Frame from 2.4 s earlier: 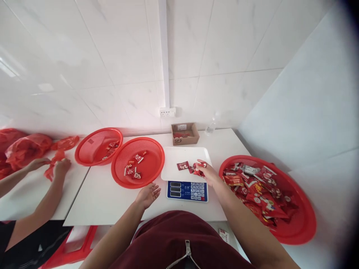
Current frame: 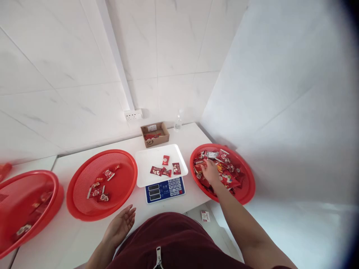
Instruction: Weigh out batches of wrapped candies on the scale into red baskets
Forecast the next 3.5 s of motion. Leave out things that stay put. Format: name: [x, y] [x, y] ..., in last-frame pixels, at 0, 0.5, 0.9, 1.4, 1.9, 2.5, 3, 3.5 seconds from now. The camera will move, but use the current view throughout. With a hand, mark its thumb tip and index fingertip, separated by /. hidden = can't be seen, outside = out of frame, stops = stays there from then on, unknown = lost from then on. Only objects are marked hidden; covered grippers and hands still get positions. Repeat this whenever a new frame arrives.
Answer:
small red wrapped candy: hidden [213, 177] [186, 163] hidden hidden hidden hidden hidden
left hand: [130, 210]/[131, 206] [138, 206]/[139, 203] [138, 205]/[139, 203] [130, 210]/[130, 208] [124, 210]/[125, 208] [124, 209]/[125, 207] [118, 213]/[118, 211] [113, 216]/[113, 211]
right hand: [202, 166]/[201, 160] [212, 178]/[212, 173] [189, 164]/[187, 161] [159, 168]/[162, 158] [160, 163]/[160, 157] [163, 164]/[165, 158] [153, 172]/[151, 167] [159, 169]/[161, 162]

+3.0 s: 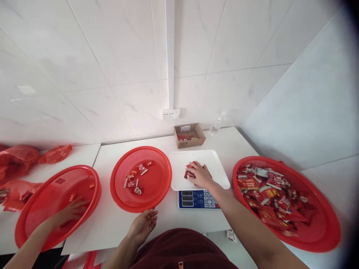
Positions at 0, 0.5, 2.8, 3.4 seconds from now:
clear plastic water bottle: [215, 126] [215, 126] [234, 129] [283, 208]
left hand: [153, 211]/[153, 209] [148, 212]/[148, 208] [245, 162]/[239, 148] [331, 217]/[298, 202]
right hand: [189, 177]/[185, 170] [195, 174]/[197, 167] [231, 131]/[237, 121] [269, 209]/[276, 186]

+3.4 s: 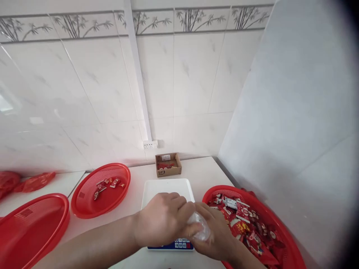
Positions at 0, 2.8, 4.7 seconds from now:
clear plastic water bottle: [199, 227] [164, 251] [194, 153]
left hand: [199, 223]/[192, 215] outside/[154, 229] [149, 241]/[146, 223]
right hand: [192, 230]/[188, 205] outside/[155, 222] [190, 151]/[197, 148]

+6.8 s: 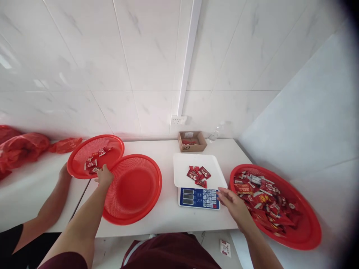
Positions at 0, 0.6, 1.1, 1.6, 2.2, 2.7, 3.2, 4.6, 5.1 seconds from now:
red plastic basket: [131, 189] [146, 185] [147, 188] [147, 188] [145, 188] [139, 176] [143, 175] stops
handful of red wrapped candies: [199, 176] [199, 176] [198, 173] [197, 171] [146, 185] stops
dark red wrapped candy: [203, 184] [202, 184] [133, 188] stops
handful of red wrapped candies: hidden hidden hidden hidden hidden hidden hidden [243, 180] [258, 188]
left hand: [110, 172]/[106, 165] [147, 211]/[147, 202] [158, 220]/[163, 210] [159, 220]/[163, 211] [159, 215]/[162, 205] [161, 191]/[161, 182] [180, 199]/[180, 187] [192, 203]/[189, 190] [204, 200]/[199, 189]
right hand: [218, 193]/[216, 189] [203, 185]/[200, 181] [185, 176]/[188, 165] [197, 172]/[194, 168] [178, 171]/[176, 166] unknown

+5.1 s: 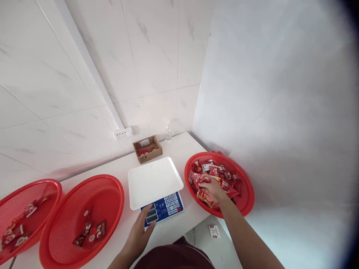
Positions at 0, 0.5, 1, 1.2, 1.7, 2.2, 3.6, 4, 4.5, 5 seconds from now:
handful of red wrapped candies: [200, 179] [156, 215] [164, 190] [159, 190] [155, 190] stops
small red wrapped candy: hidden hidden hidden hidden hidden hidden hidden [164, 204] [147, 208] [139, 195]
dark red candy packet: hidden hidden hidden hidden hidden hidden hidden [176, 216] [164, 231] [165, 230]
red and yellow wrapped candy: hidden hidden hidden hidden hidden hidden hidden hidden [166, 217] [168, 225]
left hand: [154, 219]/[152, 205] [150, 207]/[151, 207] [142, 194]/[136, 188] [142, 201]/[136, 196] [136, 222]/[133, 215] [138, 222]/[139, 217] [153, 215]/[152, 215] [157, 213]/[157, 208] [144, 208]/[142, 212] [151, 217]/[153, 217]
right hand: [196, 185]/[200, 181] [156, 222]/[155, 212] [158, 192]/[163, 183] [160, 195]/[166, 182] [157, 193]/[160, 185] [188, 175]/[189, 170] [204, 167]/[203, 166] [166, 207]/[165, 204] [157, 222]/[159, 217] [160, 215]/[161, 212]

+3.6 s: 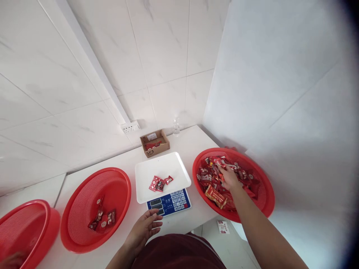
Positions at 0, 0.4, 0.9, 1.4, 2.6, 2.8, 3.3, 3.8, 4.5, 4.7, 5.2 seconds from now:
small red wrapped candy: hidden [170, 200] [153, 203] [145, 189] stops
dark red candy packet: hidden [182, 215] [169, 229] [170, 228] [143, 217] [136, 220] [130, 228] [131, 249] [132, 264] [129, 264] [115, 265]
red and yellow wrapped candy: hidden hidden [171, 215] [173, 223] [170, 184] [166, 181] [157, 174] stops
orange-red wrapped candy: hidden hidden hidden [172, 215] [170, 195] [168, 198] [162, 207] [142, 249] [139, 262] [136, 261] [154, 221]
left hand: [158, 212]/[158, 211] [162, 212]/[163, 205] [150, 204]/[147, 208] [156, 214]/[159, 213] [137, 211]/[147, 210] [130, 215]/[139, 212] [130, 224]/[135, 221] [134, 245]/[139, 243] outside/[143, 257] outside/[139, 257] outside/[124, 256]
right hand: [215, 165]/[214, 164] [171, 206]/[171, 202] [162, 220]/[164, 214] [165, 213]/[166, 209] [165, 184]/[167, 182] unknown

